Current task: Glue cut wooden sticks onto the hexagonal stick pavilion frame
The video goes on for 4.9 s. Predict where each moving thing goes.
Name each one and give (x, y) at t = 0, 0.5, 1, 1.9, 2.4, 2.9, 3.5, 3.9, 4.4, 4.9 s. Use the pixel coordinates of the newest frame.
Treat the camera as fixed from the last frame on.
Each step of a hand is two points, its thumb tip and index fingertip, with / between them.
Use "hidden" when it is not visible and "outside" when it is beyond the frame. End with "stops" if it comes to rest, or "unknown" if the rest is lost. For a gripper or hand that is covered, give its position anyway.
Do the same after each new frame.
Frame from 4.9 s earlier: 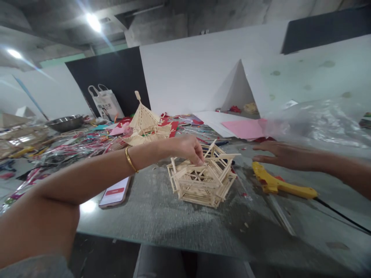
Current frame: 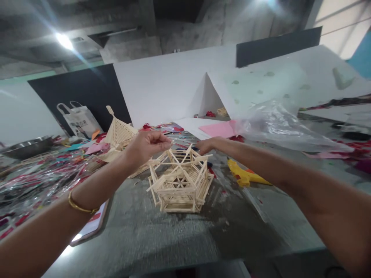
yellow hot glue gun: (245, 175) (242, 174) (281, 148) (285, 227) (291, 246) (285, 239) hidden hidden hidden hidden
short wooden stick: hidden (168, 149) (172, 155) (203, 156) (200, 157) (198, 155) (197, 153) (184, 150) (185, 140) (187, 139)
left hand: (173, 146)/(170, 146) (172, 144)/(169, 150) (176, 142)/(172, 153) (207, 163)/(197, 162) (206, 163)/(198, 161) (202, 162)/(196, 161) (200, 161)/(193, 158) (185, 139)/(182, 147) (177, 129)/(178, 137) (180, 129)/(181, 139)

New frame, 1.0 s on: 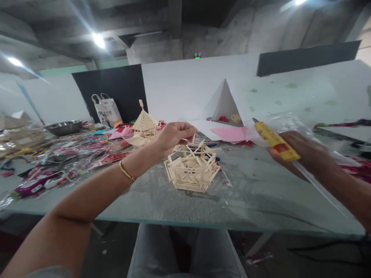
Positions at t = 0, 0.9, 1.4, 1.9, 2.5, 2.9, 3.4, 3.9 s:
yellow hot glue gun: (277, 143) (261, 172) (260, 172) (258, 171) (261, 168) (266, 173) (261, 175) (265, 174)
short wooden stick: (194, 138) (217, 140) (215, 141) (213, 140) (212, 139) (205, 134) (206, 127) (209, 126)
left hand: (198, 130)/(194, 137) (220, 144)/(212, 145) (219, 144)/(213, 145) (216, 144)/(210, 145) (214, 144)/(209, 143) (207, 126)/(203, 132) (202, 120)/(203, 124) (204, 120)/(204, 125)
right hand: (271, 151)/(269, 144) (242, 175)/(246, 171) (240, 177)/(247, 173) (241, 175)/(245, 169) (248, 174)/(249, 167) (244, 174)/(248, 168) (241, 174)/(245, 169) (243, 174)/(243, 165)

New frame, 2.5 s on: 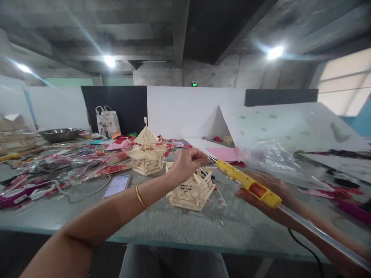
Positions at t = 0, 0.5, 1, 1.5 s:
short wooden stick: (209, 158) (203, 153) (205, 147) (207, 147)
left hand: (211, 162)/(206, 161) (205, 147)/(202, 151) (201, 141)/(202, 145) (203, 141)/(203, 146)

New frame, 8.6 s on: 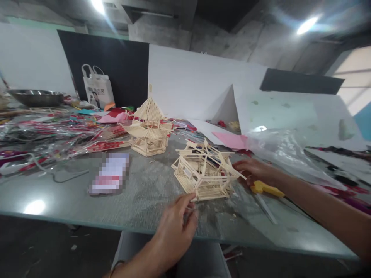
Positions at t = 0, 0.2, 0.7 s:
hexagonal stick pavilion frame: (206, 172) (202, 171) (196, 170)
left hand: (193, 212)/(197, 197) (183, 212)/(190, 201) (176, 212)/(184, 203)

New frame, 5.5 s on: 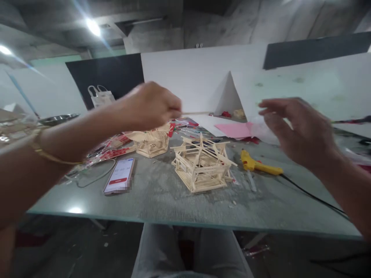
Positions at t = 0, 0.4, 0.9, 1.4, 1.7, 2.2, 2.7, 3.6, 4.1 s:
long thin wooden stick: (196, 114) (229, 128) (246, 119) (236, 114) (233, 143) (242, 148) (241, 148) (245, 148) (245, 148)
left hand: (181, 112)/(175, 115) (209, 135)/(201, 140) (206, 134)/(201, 140) (210, 143)/(207, 146) (215, 151)/(212, 153) (212, 156)/(211, 156) stops

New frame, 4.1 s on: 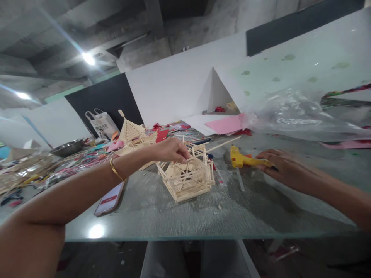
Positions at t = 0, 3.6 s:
long thin wooden stick: (217, 147) (196, 129)
left hand: (186, 163)/(188, 163) (187, 146)/(187, 145)
right hand: (258, 165)/(255, 160) (241, 151)/(242, 149)

